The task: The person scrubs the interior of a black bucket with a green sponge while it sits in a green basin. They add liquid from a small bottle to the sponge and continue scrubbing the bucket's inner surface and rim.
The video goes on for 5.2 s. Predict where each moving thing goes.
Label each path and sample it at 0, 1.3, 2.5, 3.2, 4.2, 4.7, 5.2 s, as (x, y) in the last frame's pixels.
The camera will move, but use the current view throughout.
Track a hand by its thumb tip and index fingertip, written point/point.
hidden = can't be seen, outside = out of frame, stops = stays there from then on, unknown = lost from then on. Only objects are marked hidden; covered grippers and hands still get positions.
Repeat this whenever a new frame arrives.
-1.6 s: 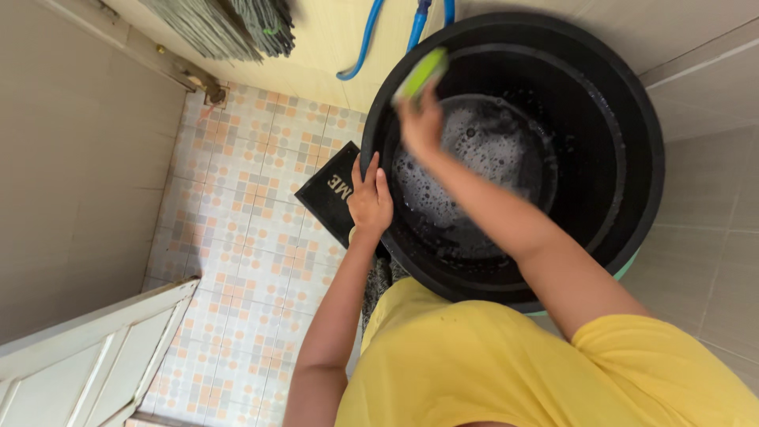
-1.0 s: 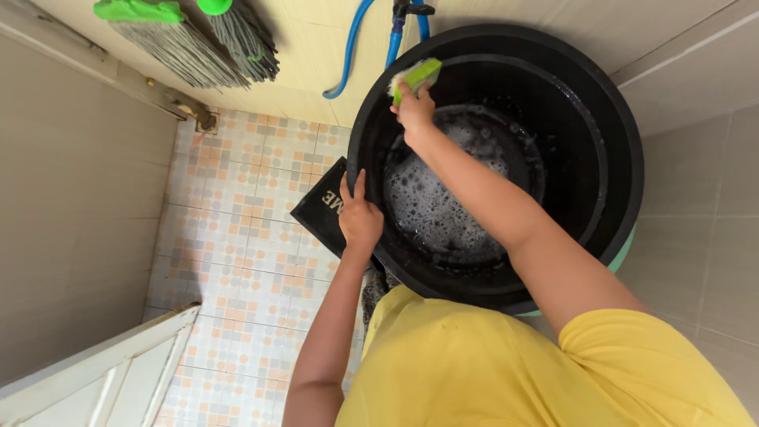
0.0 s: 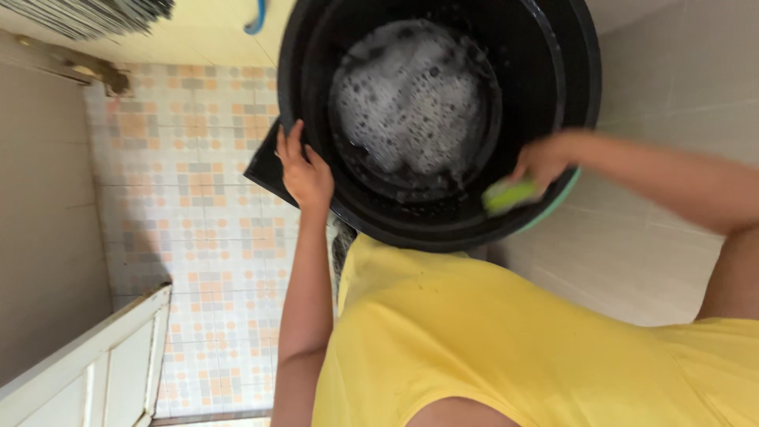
green scrub brush: (510, 196) (437, 207) (359, 184) (339, 154) (330, 102) (324, 75) (334, 45)
large black bucket: (438, 101) (437, 106) (440, 116) (448, 117) (451, 89) (454, 89) (458, 93)
right hand: (539, 197)/(512, 188) (456, 207)/(445, 199) (365, 192)/(376, 191) (341, 169)/(354, 163) (340, 79)/(335, 87) (331, 98)/(328, 93) (329, 80)/(343, 54)

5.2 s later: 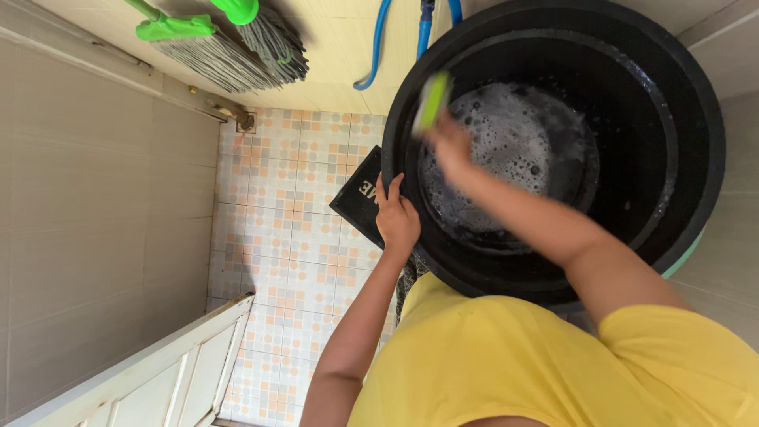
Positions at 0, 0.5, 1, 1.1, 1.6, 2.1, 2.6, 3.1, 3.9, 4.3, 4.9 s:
green scrub brush: (432, 103) (434, 97) (439, 107) (428, 123) (444, 119) (476, 106) (480, 163) (498, 122) (482, 192) (480, 187) (516, 188)
large black bucket: (553, 152) (552, 150) (551, 150) (551, 152) (557, 152) (558, 154) (555, 149) (554, 149) (539, 147) (530, 150) (520, 152)
left hand: (401, 199)/(401, 175) (402, 198)/(401, 176) (407, 201)/(407, 181) (403, 201)/(404, 181) (406, 201)/(408, 183) (404, 200)/(407, 184) (404, 199)/(408, 183) (402, 198)/(406, 182) (405, 198)/(408, 181) (408, 200)/(412, 185) (410, 199)/(413, 185)
right hand: (424, 133)/(439, 111) (423, 122)/(439, 102) (451, 91)/(447, 98) (439, 107)/(426, 117) (447, 121)/(452, 125) (476, 129)/(486, 109) (500, 177)/(495, 151) (499, 147)/(499, 120) (509, 198)/(483, 190) (491, 203)/(487, 188) (523, 215)/(516, 186)

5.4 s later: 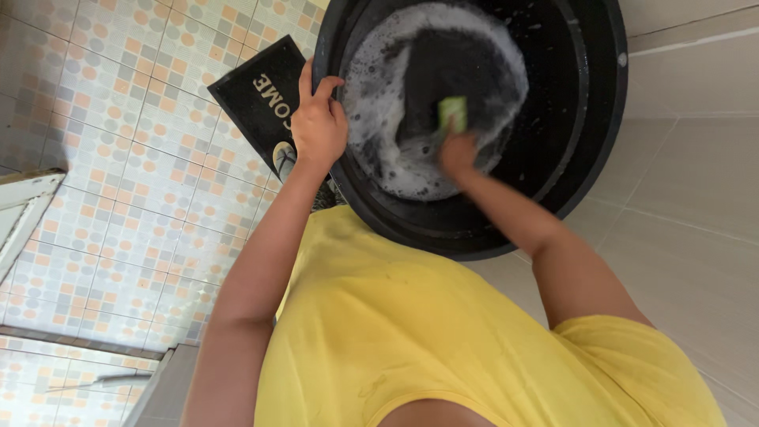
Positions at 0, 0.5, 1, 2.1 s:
green scrub brush: (453, 116) (481, 48) (370, 162) (538, 169)
large black bucket: (470, 97) (469, 99) (465, 100) (457, 110)
right hand: (441, 144)/(456, 113) (478, 77)/(482, 46) (373, 180)/(380, 158) (558, 185)/(556, 168)

